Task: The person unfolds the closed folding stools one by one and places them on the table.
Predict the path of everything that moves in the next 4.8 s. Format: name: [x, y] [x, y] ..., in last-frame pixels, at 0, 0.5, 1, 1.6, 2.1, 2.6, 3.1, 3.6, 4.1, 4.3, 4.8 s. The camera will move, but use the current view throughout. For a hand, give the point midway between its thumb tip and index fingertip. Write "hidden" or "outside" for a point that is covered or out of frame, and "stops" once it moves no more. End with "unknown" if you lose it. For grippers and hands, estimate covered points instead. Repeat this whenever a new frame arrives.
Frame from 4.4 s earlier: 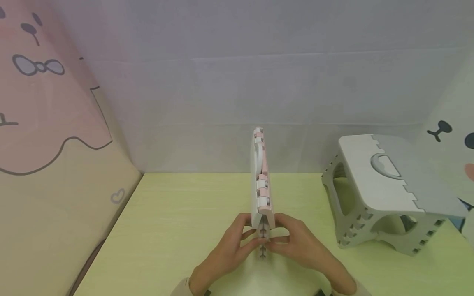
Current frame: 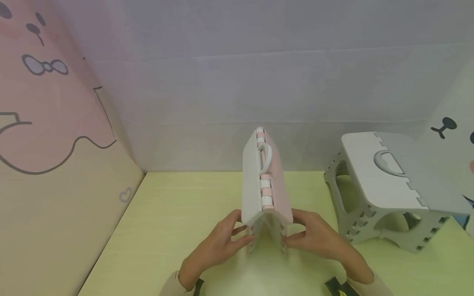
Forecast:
left hand: [253, 229] [251, 228] [250, 228] [248, 226] [247, 225] [246, 224] [245, 224] stops

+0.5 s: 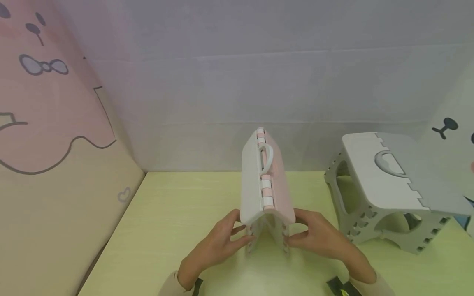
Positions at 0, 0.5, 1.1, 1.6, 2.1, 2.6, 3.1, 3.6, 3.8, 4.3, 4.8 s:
left hand: [251, 229] [250, 228] [248, 227] [247, 225] [247, 225] [246, 225] stops

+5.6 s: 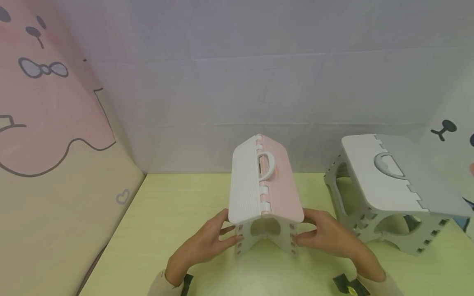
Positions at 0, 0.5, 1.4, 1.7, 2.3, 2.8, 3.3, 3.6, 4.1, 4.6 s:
left hand: [240, 226] [240, 225] [239, 224] [240, 224] [240, 224] [241, 223] [238, 227] [234, 226] [226, 218] [220, 210]
right hand: [288, 228] [289, 228] [289, 228] [289, 228] [289, 229] [288, 228] [287, 227] [290, 225] [297, 220] [300, 213]

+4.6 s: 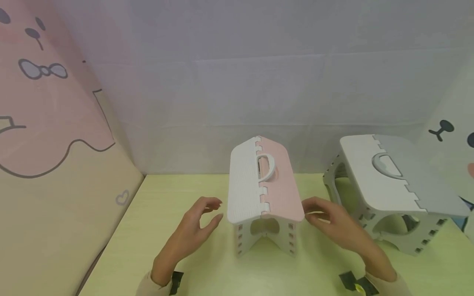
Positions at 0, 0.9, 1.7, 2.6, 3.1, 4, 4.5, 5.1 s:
left hand: [220, 211] [218, 204] [230, 203] [246, 212] stops
right hand: [299, 213] [304, 200] [298, 200] [289, 208] [288, 212] stops

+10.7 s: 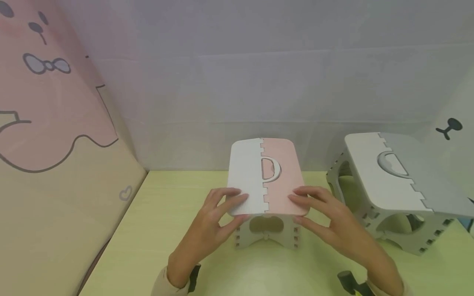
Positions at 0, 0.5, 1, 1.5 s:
left hand: [245, 209] [242, 208] [240, 203] [240, 200]
right hand: [292, 210] [295, 209] [297, 204] [297, 200]

